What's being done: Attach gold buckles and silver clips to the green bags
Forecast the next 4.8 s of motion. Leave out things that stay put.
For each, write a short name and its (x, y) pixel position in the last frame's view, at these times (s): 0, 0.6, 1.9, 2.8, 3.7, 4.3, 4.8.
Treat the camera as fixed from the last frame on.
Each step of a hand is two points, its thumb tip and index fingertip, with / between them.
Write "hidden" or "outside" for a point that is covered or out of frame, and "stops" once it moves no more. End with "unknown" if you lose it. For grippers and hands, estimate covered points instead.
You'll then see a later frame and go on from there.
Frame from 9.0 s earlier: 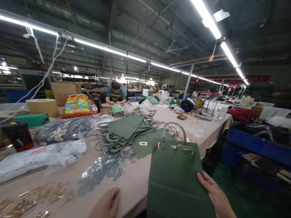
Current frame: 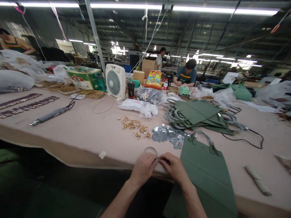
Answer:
thin roll of tape: (151, 154) (150, 153) (114, 142) stops
small gold buckle: hidden hidden hidden (137, 135) (179, 146) (185, 149) (186, 151)
left hand: (156, 162)/(159, 160) (159, 158)/(161, 160) (134, 125)/(136, 125) (137, 134)/(138, 133) (178, 143)/(176, 145) (186, 151)/(183, 146) (188, 153)/(185, 148)
right hand: (160, 160)/(159, 160) (163, 159)/(161, 160) (174, 156)/(173, 156) (174, 156)/(173, 156) (191, 151)/(191, 151) (189, 150)/(188, 148) (189, 150)/(188, 148)

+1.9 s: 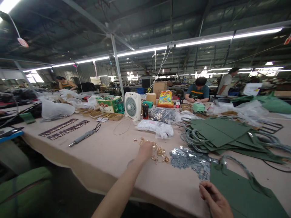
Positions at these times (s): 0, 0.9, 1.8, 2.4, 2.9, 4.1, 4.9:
small gold buckle: hidden (155, 158) (205, 174) (214, 179) (216, 181) (210, 176) (210, 176)
left hand: (152, 147)/(154, 147) (156, 157)/(156, 155) (202, 170)/(201, 172) (215, 182)/(211, 175) (218, 185)/(214, 178) (209, 178)/(205, 173) (210, 176)/(208, 175)
right hand: (201, 187)/(200, 187) (201, 187)/(200, 188) (222, 182)/(221, 182) (219, 181)/(217, 178) (220, 181)/(217, 178) (215, 177)/(210, 171) (213, 178)/(209, 175)

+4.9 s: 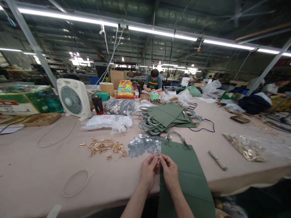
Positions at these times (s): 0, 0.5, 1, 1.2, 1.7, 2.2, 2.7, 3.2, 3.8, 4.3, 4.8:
small gold buckle: (159, 156) (157, 157) (156, 162) (160, 159) (161, 161) (159, 159) (160, 160) (162, 162) (163, 162) (162, 164) (164, 165)
left hand: (158, 158)/(158, 156) (156, 155)/(157, 158) (156, 156)/(156, 161) (160, 160)/(160, 159) (163, 163)/(162, 158) (161, 162)/(160, 158) (160, 164)/(160, 160) (162, 165)/(162, 160) (162, 164)/(161, 160) (162, 164)/(162, 160) (164, 167)/(165, 163)
right hand: (160, 158)/(158, 155) (161, 158)/(158, 154) (159, 163)/(157, 161) (162, 159)/(160, 158) (165, 161)/(161, 165) (165, 161)/(164, 159) (164, 163)/(163, 162) (165, 164)/(165, 165) (166, 165)/(165, 168) (166, 163)/(163, 163) (167, 163)/(165, 168)

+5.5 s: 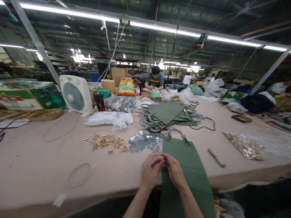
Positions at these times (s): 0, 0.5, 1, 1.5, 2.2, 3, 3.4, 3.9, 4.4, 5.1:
plain green bag panel with handles: (186, 176) (186, 176) (186, 181) (183, 181) (177, 181) (177, 180) (177, 176) (180, 177) (182, 189) (189, 194)
small gold buckle: (163, 160) (161, 159) (189, 155) (191, 158) (181, 150) (177, 149) (176, 150) (176, 148) hidden hidden
left hand: (161, 161)/(164, 158) (158, 160)/(157, 154) (165, 159)/(160, 151) (174, 174)/(169, 155) (165, 149)/(168, 150) (163, 152)/(170, 156) (166, 154)/(169, 155) (168, 154)/(168, 153) (173, 155)/(163, 141) (175, 164)/(180, 157)
right hand: (167, 156)/(160, 155) (160, 162)/(161, 161) (188, 156)/(187, 155) (190, 160)/(189, 157) (181, 151)/(179, 150) (178, 151)/(176, 149) (177, 150)/(174, 150) (175, 150)/(174, 147) (175, 152)/(176, 143) unknown

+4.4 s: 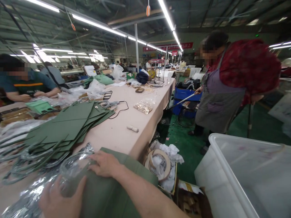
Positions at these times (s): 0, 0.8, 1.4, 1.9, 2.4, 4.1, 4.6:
plain green bag panel with handles: (111, 193) (119, 187) (119, 187) (119, 187) (119, 187) hidden hidden
large beige tape roll: (159, 165) (164, 165) (169, 165) (167, 139) (107, 142) hidden hidden
left hand: (84, 177)/(60, 177) (92, 181)/(95, 169) (91, 181)/(94, 172) (95, 180)/(96, 173) (93, 165)/(84, 151) unknown

